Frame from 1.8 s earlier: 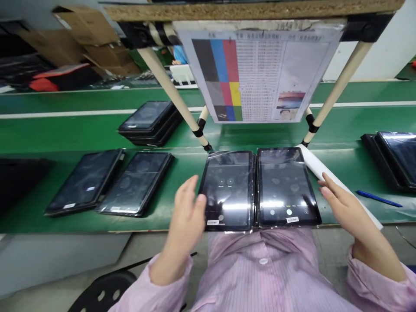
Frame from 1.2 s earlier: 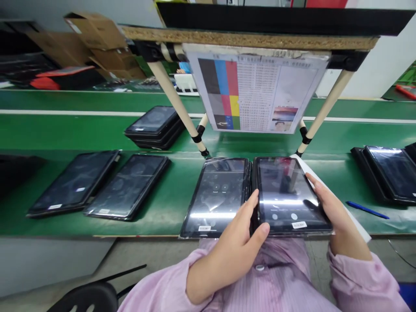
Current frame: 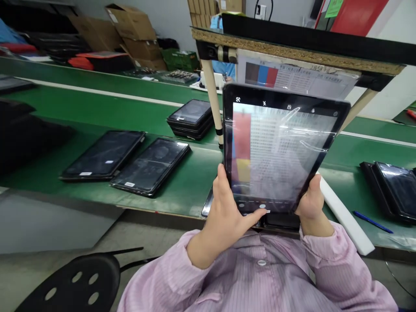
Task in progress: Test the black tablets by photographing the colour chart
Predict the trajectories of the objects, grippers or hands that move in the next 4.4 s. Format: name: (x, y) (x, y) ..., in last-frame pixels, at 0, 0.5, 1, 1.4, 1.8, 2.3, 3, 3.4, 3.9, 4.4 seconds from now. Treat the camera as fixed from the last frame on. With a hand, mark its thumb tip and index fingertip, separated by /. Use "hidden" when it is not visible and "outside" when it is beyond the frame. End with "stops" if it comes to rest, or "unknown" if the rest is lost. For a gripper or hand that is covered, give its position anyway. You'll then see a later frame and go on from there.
black tablet with white label: (208, 205) (208, 205) (208, 205) (208, 205) (208, 205) (208, 205) (208, 205) (208, 205) (244, 183) (240, 181)
black tablet with white label: (278, 152) (274, 154) (279, 174) (296, 186) (291, 193) stops
left hand: (264, 206)/(218, 165) (246, 200)/(219, 163) (235, 183)/(235, 166) (264, 184)/(262, 172) (261, 192)/(259, 168) (229, 184)/(234, 179) (243, 189)/(248, 186) (244, 211)/(243, 188) (228, 212)/(219, 179) (268, 249)/(268, 227)
right hand: (317, 169)/(283, 156) (317, 171)/(282, 156) (358, 175)/(337, 130) (355, 165)/(333, 147) (315, 177)/(306, 165) (311, 188)/(297, 179) (321, 195)/(306, 189) (328, 193)/(316, 185) (318, 191)/(306, 181) (320, 192)/(306, 181)

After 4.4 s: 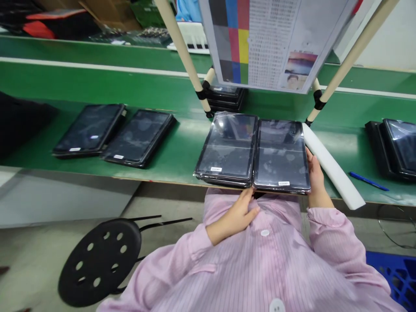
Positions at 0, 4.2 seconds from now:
black tablet with white label: (281, 155) outside
left hand: (258, 208)/(259, 190) (407, 135)/(382, 128)

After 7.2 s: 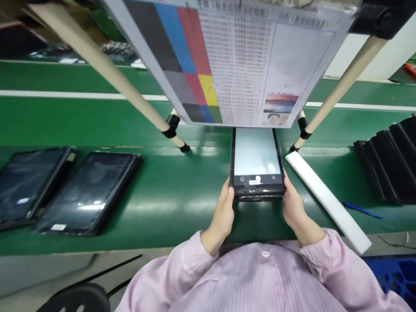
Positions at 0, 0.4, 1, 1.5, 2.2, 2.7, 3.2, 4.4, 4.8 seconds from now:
black tablet in clear film: (256, 159) (269, 189) (225, 201) (203, 199) (206, 196) stops
white foam strip: (327, 199) (327, 199) (327, 199) (327, 199) (278, 197) (281, 199) (284, 201) (303, 187) (316, 208)
right hand: (285, 176)/(278, 165) (310, 200)/(295, 187) (262, 191)/(250, 178) unknown

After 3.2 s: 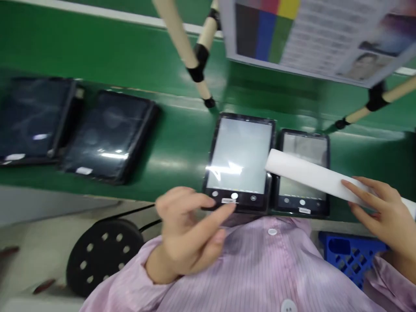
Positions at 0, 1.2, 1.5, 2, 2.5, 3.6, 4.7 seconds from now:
black tablet in clear film: (240, 161) (240, 161) (240, 161) (240, 161) (240, 161) (238, 161) (235, 150)
white foam strip: (335, 184) (349, 172) (364, 196) stops
blue pen: (407, 206) (407, 206) (399, 205) hidden hidden hidden hidden
right hand: (355, 201)/(350, 183) (354, 201)/(358, 187) (400, 208)/(392, 200) unknown

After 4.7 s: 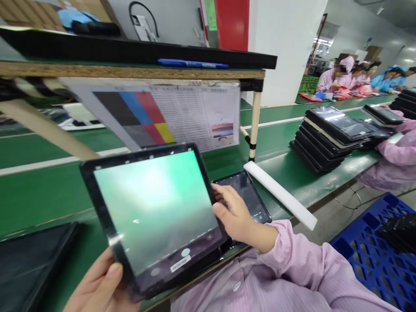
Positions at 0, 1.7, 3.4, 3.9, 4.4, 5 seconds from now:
black tablet in clear film: (156, 217) (179, 196) (179, 220) stops
black tablet in clear film: (246, 195) hidden (240, 207) (227, 192) (192, 169) (196, 163)
left hand: (134, 250)/(125, 232) (127, 241)/(113, 218) (228, 221)/(211, 206) (220, 230)/(180, 208) (202, 229)/(105, 226) (207, 227)/(105, 230)
right hand: (207, 208)/(208, 186) (219, 185)/(212, 136) (257, 186)/(254, 185) (263, 194)/(256, 171) unknown

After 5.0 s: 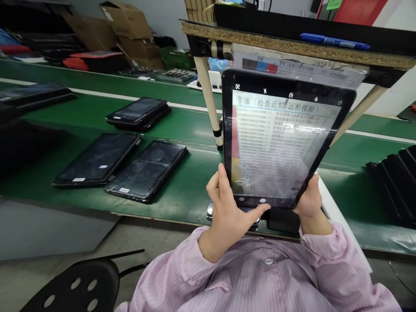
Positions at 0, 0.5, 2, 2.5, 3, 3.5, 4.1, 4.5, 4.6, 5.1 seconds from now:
black tablet in clear film: (281, 143) (268, 154) (285, 199) (285, 199) (285, 199) (285, 199) (297, 200) (241, 184) (234, 185) (233, 191)
left hand: (269, 201)/(220, 163) (222, 182)/(222, 164) (239, 191)/(245, 182) (234, 187)/(236, 181) (243, 191)/(247, 187) (225, 182)/(221, 167) (223, 181)/(218, 167) (217, 182)/(224, 168) (215, 181)/(217, 171) (220, 182)/(221, 176)
right hand: (314, 169)/(276, 158) (322, 180)/(288, 159) (288, 197)/(280, 193) (306, 202)/(297, 198) (307, 203)/(298, 198) (309, 196)/(309, 193) (306, 194)/(306, 178) (265, 185)/(273, 167) (252, 185)/(264, 168) (251, 190)/(261, 177)

